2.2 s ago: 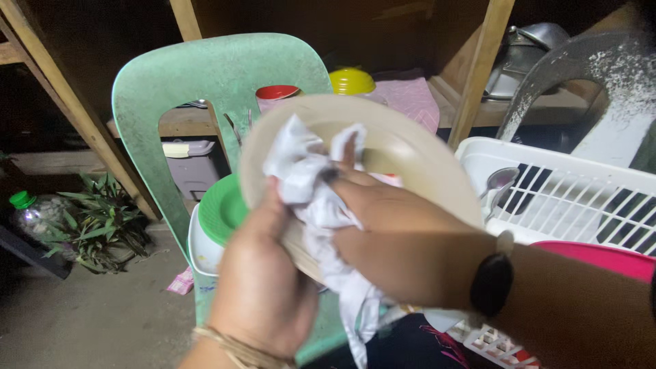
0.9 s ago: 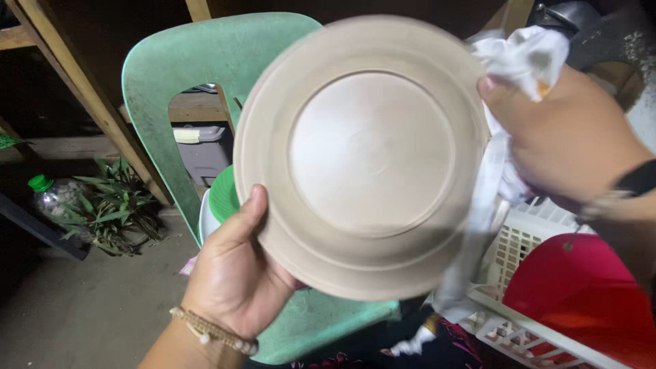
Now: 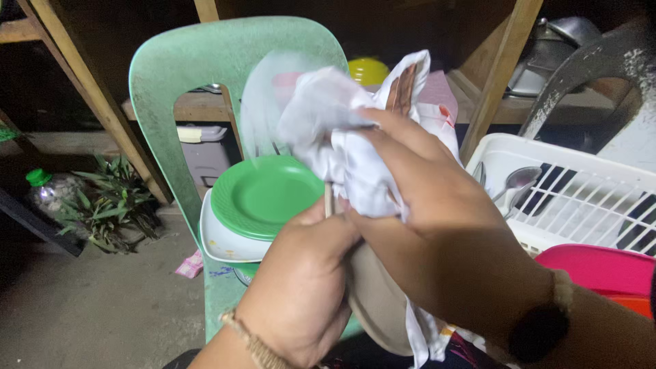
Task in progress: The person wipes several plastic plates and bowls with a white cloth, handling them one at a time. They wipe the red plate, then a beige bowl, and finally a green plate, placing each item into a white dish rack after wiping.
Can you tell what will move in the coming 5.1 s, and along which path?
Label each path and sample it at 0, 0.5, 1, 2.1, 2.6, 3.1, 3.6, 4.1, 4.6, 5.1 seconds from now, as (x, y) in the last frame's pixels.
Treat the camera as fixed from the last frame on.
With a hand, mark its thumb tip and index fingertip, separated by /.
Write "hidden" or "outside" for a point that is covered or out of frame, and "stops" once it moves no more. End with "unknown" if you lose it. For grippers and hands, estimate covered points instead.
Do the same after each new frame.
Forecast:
beige plastic bowl: (374, 272) (332, 185) (341, 228) (312, 196) (348, 233) (375, 257) (280, 173) (355, 224) (370, 268) (352, 219)
white cloth: (354, 138) (418, 167) (337, 154) (406, 213) (395, 143) (332, 163) (348, 194) (426, 112) (347, 165) (466, 195)
left hand: (372, 210)/(405, 189) (257, 139)/(327, 119) (292, 164)/(352, 141) (219, 160)/(282, 134) (264, 192)/(330, 165) (316, 195)/(367, 165) (200, 131)/(291, 104) (268, 187)/(340, 143) (342, 211)/(381, 171) (255, 208)/(296, 192)
right hand: (326, 180)/(339, 107) (378, 198)/(397, 158) (360, 225)/(361, 148) (375, 261)/(382, 183) (381, 177)/(374, 170) (330, 192)/(317, 155) (323, 238)/(320, 169) (414, 135)/(417, 155) (355, 228)/(346, 172) (459, 172)/(460, 206)

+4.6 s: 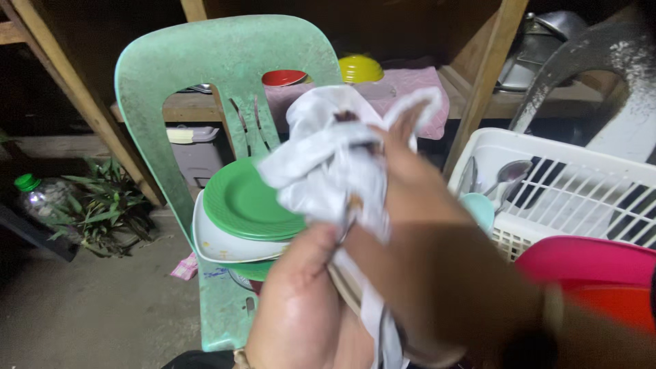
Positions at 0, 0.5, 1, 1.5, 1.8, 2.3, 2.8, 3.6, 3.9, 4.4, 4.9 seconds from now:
beige plastic bowl: (364, 266) (347, 217) (293, 229) (349, 230) (414, 226) (446, 237) (411, 243) (394, 289) (384, 278) (392, 238) (365, 188)
white cloth: (338, 164) (460, 190) (378, 238) (376, 256) (329, 186) (356, 163) (375, 149) (431, 49) (360, 227) (334, 254) (332, 218)
left hand: (334, 210)/(373, 168) (247, 208)/(289, 192) (233, 183)/(290, 159) (271, 220)/(299, 197) (305, 197)/(345, 165) (329, 206)/(353, 154) (305, 190)/(338, 151) (308, 271)/(324, 249) (295, 243)/(324, 221) (293, 220)/(323, 204) (275, 178)/(300, 149)
right hand: (348, 226)/(338, 170) (452, 168)/(454, 202) (406, 245)/(390, 237) (389, 261)/(345, 245) (332, 247)/(310, 200) (374, 219)/(372, 139) (361, 177)/(361, 115) outside (403, 140)/(405, 180) (334, 308)/(318, 231) (324, 253)/(317, 168)

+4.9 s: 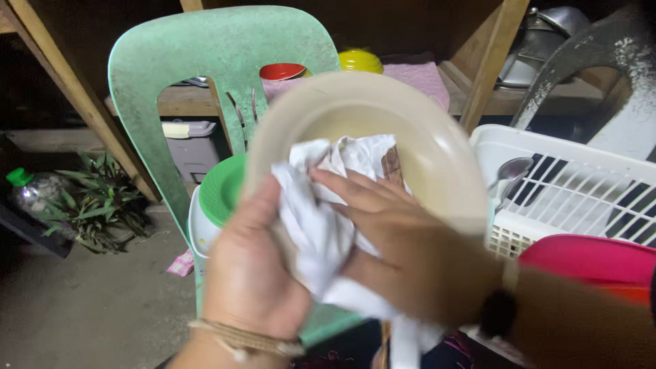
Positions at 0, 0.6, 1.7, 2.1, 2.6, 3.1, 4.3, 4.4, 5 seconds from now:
beige plastic bowl: (367, 184) (358, 157) (353, 164) (356, 170) (368, 191) (367, 168) (338, 190) (343, 182) (350, 202)
white cloth: (333, 215) (363, 162) (363, 168) (304, 225) (310, 175) (305, 136) (348, 121) (347, 111) (341, 133)
left hand: (274, 173)/(300, 143) (261, 145)/(287, 114) (241, 162)/(271, 125) (246, 161)/(286, 143) (248, 179)/(275, 143) (235, 139)/(274, 106) (184, 131)/(242, 79) (181, 128)/(239, 73) (225, 169)/(264, 122)
right hand: (325, 251)/(317, 164) (362, 206)/(340, 149) (379, 221)/(336, 151) (328, 298)/(307, 205) (318, 244)/(304, 161) (330, 195)/(299, 121) (326, 191)/(336, 103) (328, 186)/(334, 95) (322, 210)/(313, 127)

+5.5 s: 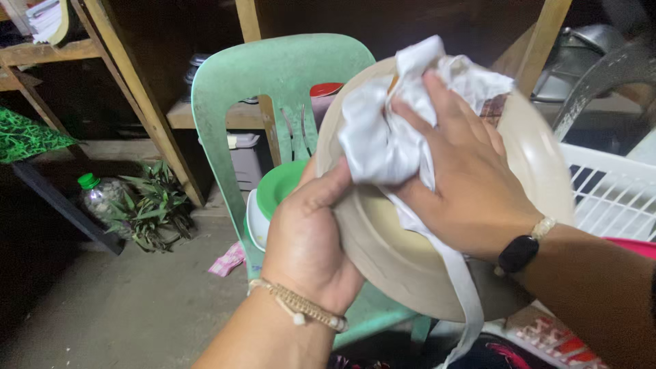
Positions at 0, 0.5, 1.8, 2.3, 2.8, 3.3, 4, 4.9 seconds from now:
beige plastic bowl: (443, 190) (479, 209) (345, 184) (387, 202) (416, 209) (403, 228) (413, 191) (369, 188)
white cloth: (405, 123) (439, 136) (372, 251) (470, 156) (507, 144) (390, 163) (494, 139) (368, 165)
left hand: (345, 164)/(360, 125) (390, 187)/(400, 136) (263, 176)/(278, 142) (299, 209)/(313, 210) (350, 198)/(382, 184) (400, 218)/(418, 187) (398, 198)/(425, 158) (352, 171)/(421, 158)
right hand: (394, 192)/(397, 108) (411, 201)/(429, 107) (402, 294)/(362, 238) (460, 186)/(462, 201) (494, 166)/(490, 150) (418, 151)/(419, 131) (481, 165)/(472, 129) (407, 202)/(400, 162)

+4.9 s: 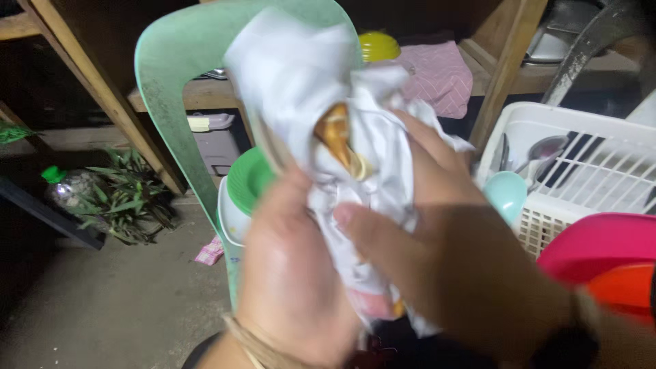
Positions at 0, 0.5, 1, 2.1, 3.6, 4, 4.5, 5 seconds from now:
beige plastic bowl: (328, 184) (327, 190) (345, 196) (376, 200) (472, 226) (463, 239) (400, 192) (388, 227)
white cloth: (338, 149) (384, 170) (419, 173) (484, 146) (389, 198) (418, 148) (390, 160) (392, 205)
left hand: (307, 162)/(394, 141) (268, 155)/(334, 126) (278, 152)/(346, 129) (290, 178)/(331, 157) (388, 224)/(421, 213) (377, 222)/(413, 218) (325, 193)/(354, 180) (310, 226)/(343, 208)
right hand: (385, 193)/(377, 143) (393, 214)/(385, 161) (406, 210)/(394, 161) (465, 166)/(454, 161) (401, 221)/(397, 196) (413, 207)/(401, 163) (417, 191)/(410, 112) (412, 186)/(414, 164)

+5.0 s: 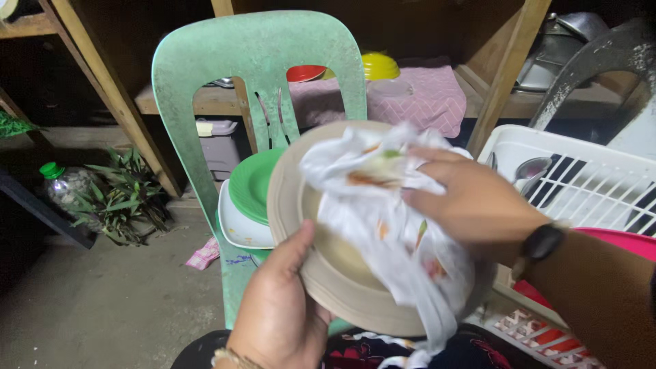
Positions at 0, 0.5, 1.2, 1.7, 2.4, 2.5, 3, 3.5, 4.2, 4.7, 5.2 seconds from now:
beige plastic bowl: (379, 228) (397, 226) (372, 216) (395, 211) (450, 233) (434, 220) (440, 199) (466, 207) (371, 219) (380, 211) (410, 243)
white cloth: (384, 210) (357, 241) (370, 164) (383, 138) (337, 149) (310, 195) (329, 159) (346, 147) (363, 229) (366, 214) (397, 233)
left hand: (307, 223)/(338, 209) (303, 235)/(340, 211) (313, 259)/(325, 199) (329, 260)/(340, 189) (352, 269)/(363, 198) (328, 239)/(338, 187) (346, 238)/(358, 174) (366, 232)/(393, 196) (307, 258)/(330, 204) (320, 253)/(338, 206) (354, 268)/(365, 213)
right hand: (403, 192)/(406, 172) (361, 221)/(342, 179) (385, 201)/(366, 169) (412, 175)/(392, 133) (388, 224)/(359, 182) (374, 252)/(330, 205) (378, 229)/(342, 191) (384, 218)/(361, 182) (408, 276)/(372, 237) (417, 229)/(384, 206) (412, 282)/(380, 241)

